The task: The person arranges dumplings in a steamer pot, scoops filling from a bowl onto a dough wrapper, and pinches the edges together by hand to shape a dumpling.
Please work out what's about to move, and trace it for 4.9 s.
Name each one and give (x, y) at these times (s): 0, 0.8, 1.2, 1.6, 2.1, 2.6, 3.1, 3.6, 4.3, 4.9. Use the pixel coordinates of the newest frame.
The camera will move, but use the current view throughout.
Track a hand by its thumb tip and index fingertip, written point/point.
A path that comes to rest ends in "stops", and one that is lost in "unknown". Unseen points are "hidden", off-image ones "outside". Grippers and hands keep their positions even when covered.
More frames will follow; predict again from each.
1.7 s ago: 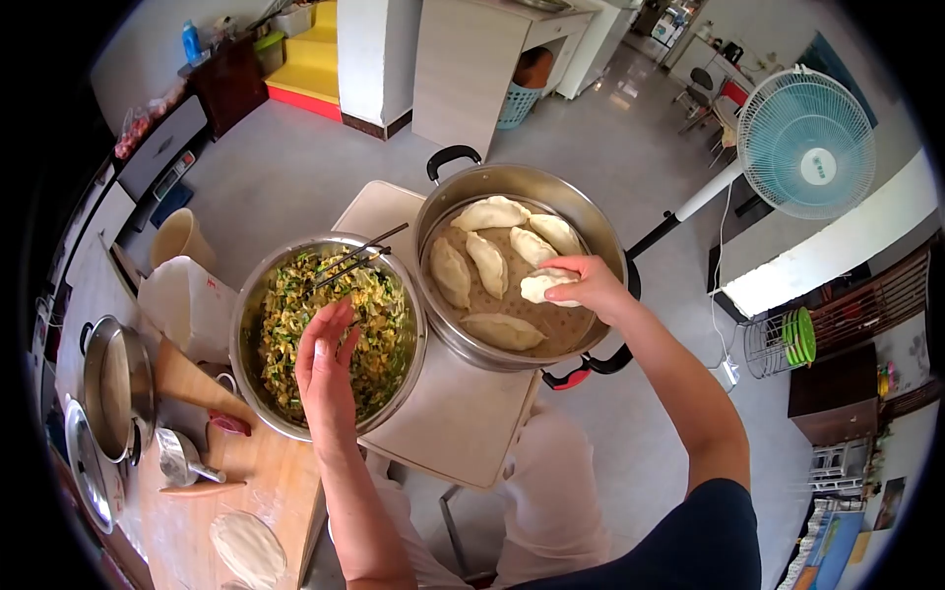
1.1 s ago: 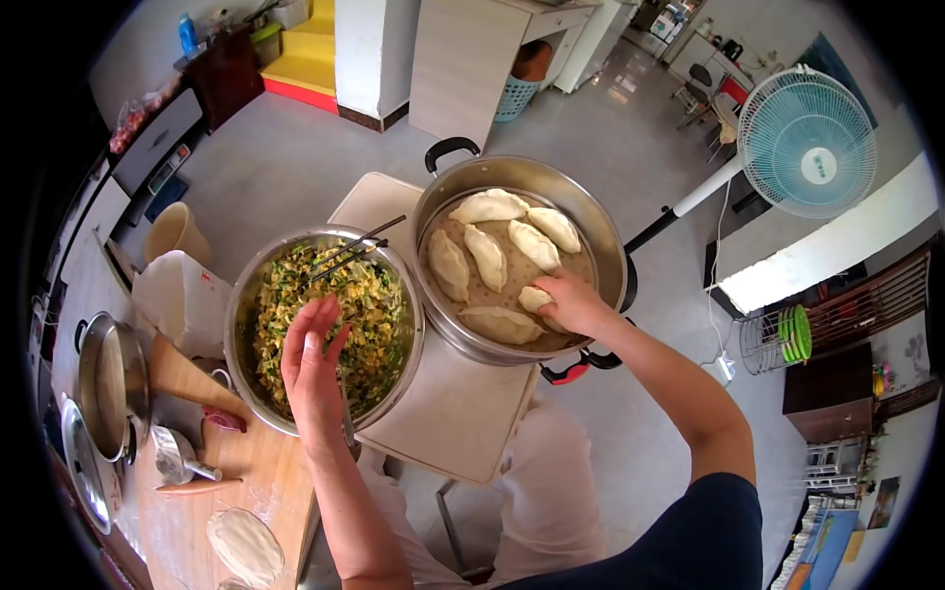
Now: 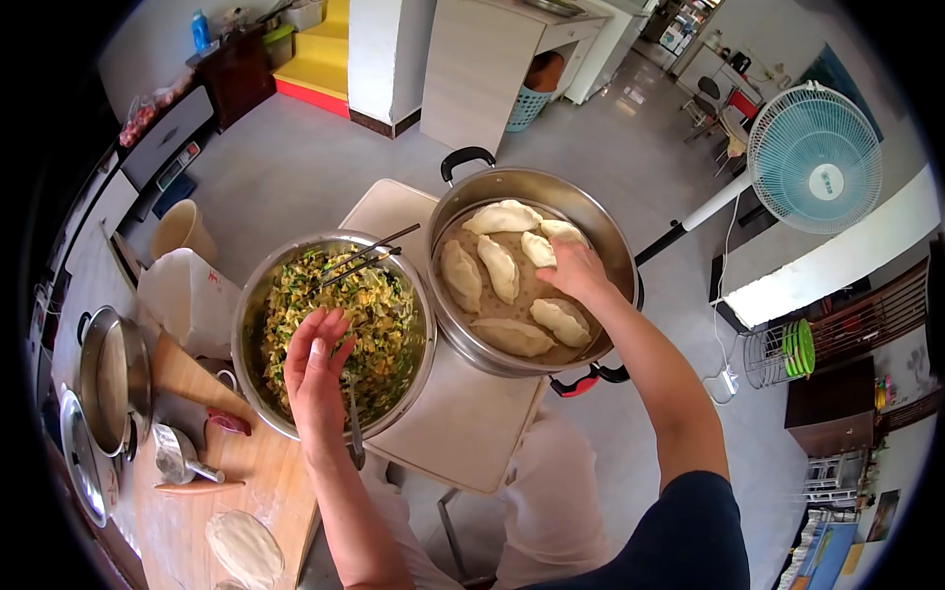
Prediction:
pleated dumpling: (542, 254) (531, 253) (533, 255) (536, 259) (536, 259) (536, 259) (533, 256) (538, 259) (553, 255) (623, 228)
left hand: (316, 339)/(320, 311) (316, 341)/(316, 312) (315, 340)/(316, 314) (318, 340)/(318, 315) (320, 336)/(320, 312) (320, 338)/(321, 314) (318, 338)/(318, 315) (378, 281)/(378, 257) (504, 226)/(505, 191) (519, 237)/(518, 209)
right hand: (541, 272)/(556, 251) (532, 274)/(538, 244) (548, 265)/(531, 233) (532, 241)/(529, 210) (518, 220)/(507, 195) (537, 241)/(539, 226) (524, 258)/(532, 232) (563, 244)/(566, 237) (547, 249)/(540, 243) (628, 214)/(610, 212)

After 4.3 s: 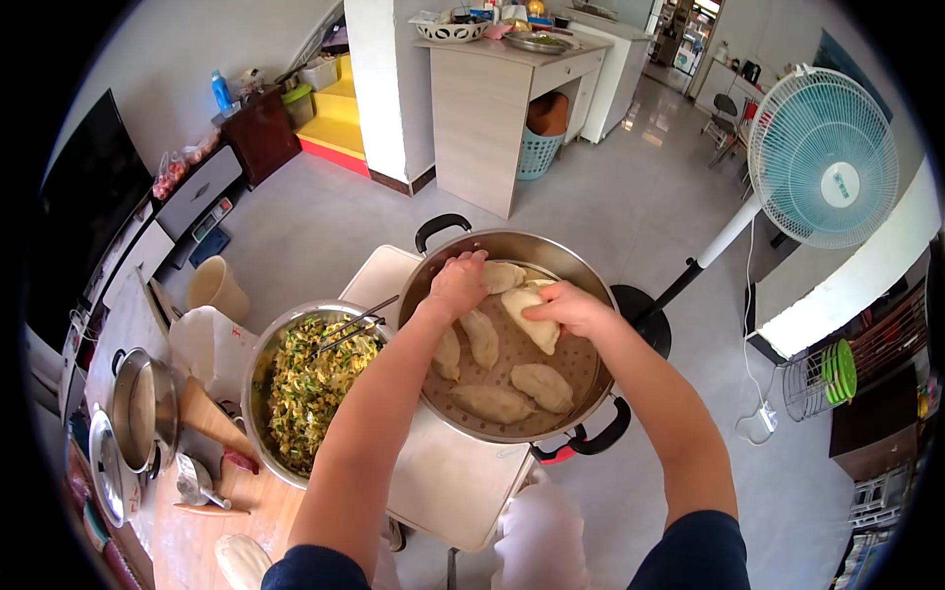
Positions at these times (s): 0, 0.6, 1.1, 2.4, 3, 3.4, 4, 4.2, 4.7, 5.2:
pleated dumpling: (492, 277) (502, 282) (524, 271) (528, 326) stops
pleated dumpling: (532, 319) (597, 285) (601, 287) (479, 287) (475, 286) stops
left hand: (484, 291)/(484, 255) (502, 301)/(500, 271) (511, 282)/(529, 262) (328, 379)/(324, 360) (299, 373)/(293, 358) (287, 372)/(282, 357) stops
right hand: (523, 313)/(521, 306) (600, 270)/(586, 268) (604, 272)/(587, 271) (490, 294)/(470, 277) (512, 274)/(508, 250) (510, 330)/(516, 299) (484, 287)/(473, 263) (478, 286)/(462, 262) (542, 301)/(547, 286) (532, 280)/(528, 268)

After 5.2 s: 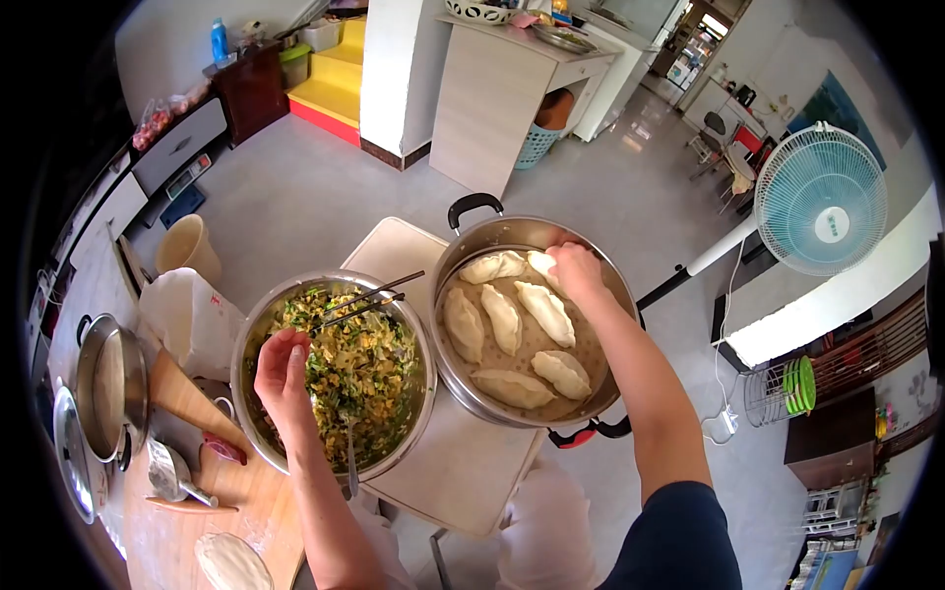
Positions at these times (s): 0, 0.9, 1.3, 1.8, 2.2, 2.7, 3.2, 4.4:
pleated dumpling: (545, 313) (545, 313) (545, 313) (545, 313) (546, 310) (559, 280) stops
pleated dumpling: (551, 270) (557, 274) (569, 267) (420, 355) (369, 344) (352, 341) (432, 354) (535, 303)
left hand: (296, 349)/(290, 330) (297, 346)/(291, 329) (368, 341)/(363, 315) (355, 344)/(400, 314) (310, 339)/(343, 306) (296, 340)/(326, 307) (361, 342)/(415, 311) (301, 337)/(313, 298)
right hand: (553, 269)/(550, 257) (562, 276)/(565, 264) (564, 268)/(567, 247) (550, 289)/(555, 265) (546, 310)/(550, 286) (549, 284)/(556, 267) (501, 313)/(500, 283) (525, 302)/(536, 286)

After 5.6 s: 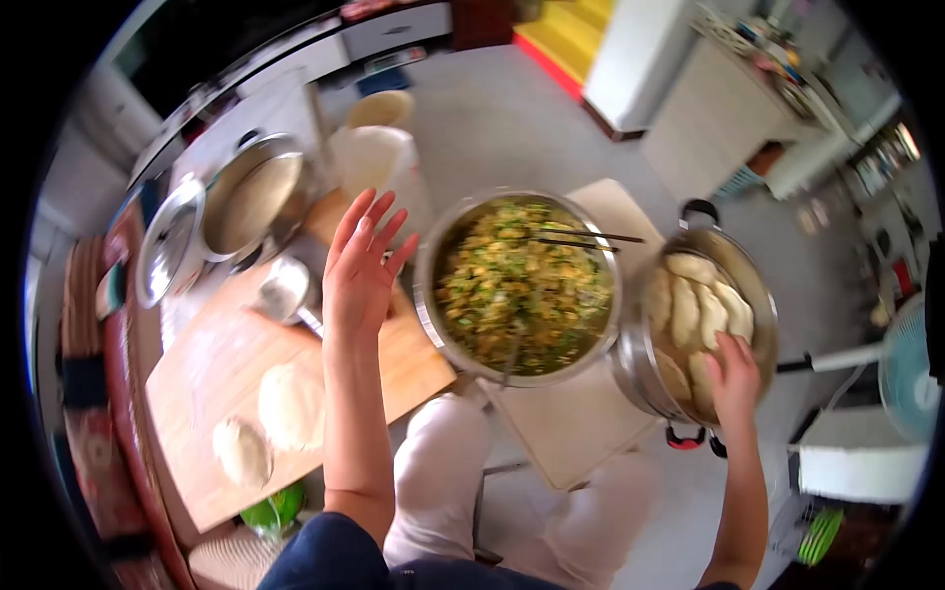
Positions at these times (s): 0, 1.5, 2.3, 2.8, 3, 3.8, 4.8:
round dough wrapper: (292, 406) (345, 404) (416, 287) (425, 280) (436, 281) (433, 280) (475, 281)
metal spoon: (514, 348) (514, 348) (511, 359) (574, 308) (589, 309) (533, 303) (485, 300)
left hand: (362, 221)/(370, 193) (322, 409)/(320, 401) (363, 278)/(393, 247) (385, 269)/(415, 246) (395, 268)/(419, 246) (390, 262)/(415, 245) (422, 262)/(459, 243)
right hand: (712, 359)/(719, 335) (371, 386)/(351, 381) (528, 363)/(514, 359) (589, 307)/(585, 310) (587, 302)/(588, 299) (556, 301)/(546, 299) (501, 337)/(489, 322)

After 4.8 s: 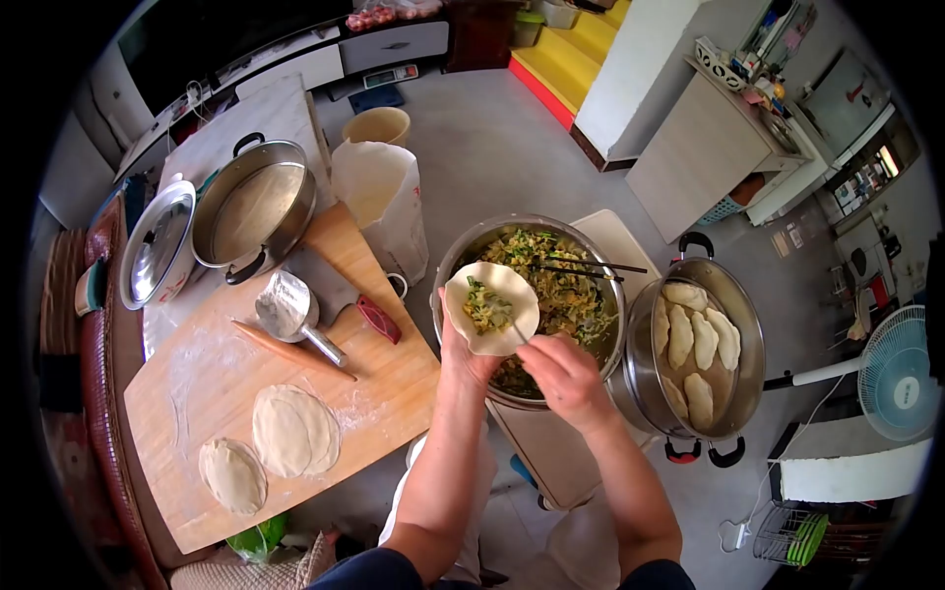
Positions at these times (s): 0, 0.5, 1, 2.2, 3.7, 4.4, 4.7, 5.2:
round dough wrapper: (490, 307) (457, 298) (455, 297) (497, 300) (458, 295) (492, 299) stops
metal spoon: (514, 326) (581, 329) (551, 332) (544, 298) (545, 325) (528, 316) (514, 324) (522, 354)
left hand: (443, 286)/(481, 269) (410, 281)/(444, 258) (408, 280)/(444, 259) (444, 277)/(489, 259) (409, 280)/(451, 255) (441, 278)/(483, 256) (438, 276)/(482, 255) (430, 276)/(480, 255)
right hand: (532, 363)/(525, 348) (586, 326)/(582, 322) (563, 328)/(560, 326) (573, 325)/(566, 310) (570, 325)/(559, 323) (550, 339)/(548, 322) (530, 366)/(528, 350) (543, 374)/(535, 358)

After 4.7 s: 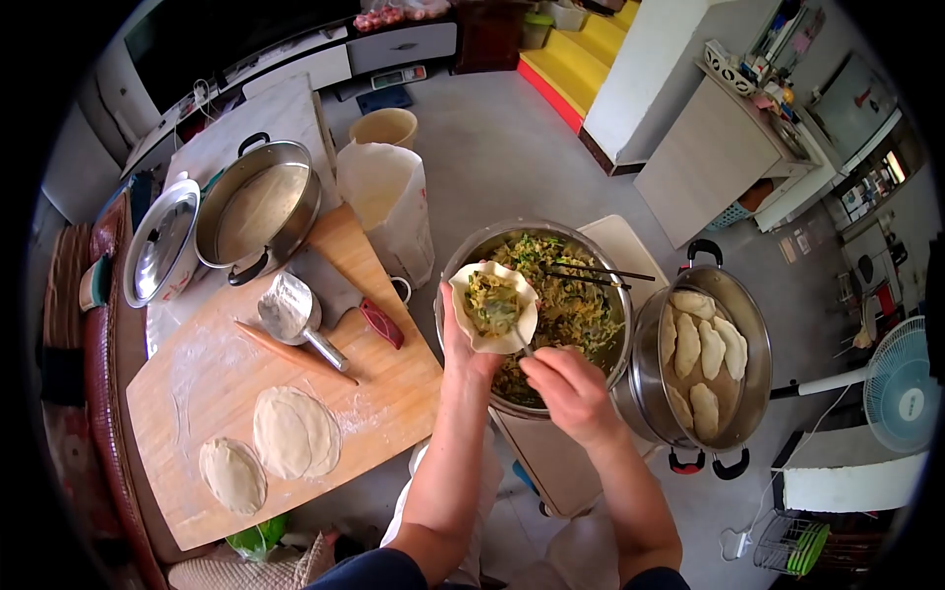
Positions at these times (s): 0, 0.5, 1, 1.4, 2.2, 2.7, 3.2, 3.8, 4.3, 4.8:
round dough wrapper: (493, 307) (489, 306) (503, 310) (516, 309) (544, 318) (536, 316) (540, 317) (546, 318) (537, 317) (550, 316)
metal spoon: (517, 333) (526, 363) (512, 390) (512, 390) hidden hidden hidden hidden hidden hidden
left hand: (441, 282)/(487, 261) (434, 281)/(485, 261) (446, 282)/(502, 266) (461, 279)/(517, 265) (500, 286)/(554, 279) (486, 286)/(538, 274) (491, 289)/(544, 275) (497, 294)/(546, 279) (491, 296)/(535, 277) (505, 294)/(550, 276)
right hand: (533, 377)/(531, 361) (546, 383)/(539, 366) (543, 359)/(554, 334) (546, 346)/(562, 328) (586, 339)/(589, 332) (572, 354)/(587, 341) (568, 348)/(580, 332) (578, 345)/(584, 341) (563, 359)/(578, 338) (576, 348)/(587, 343)

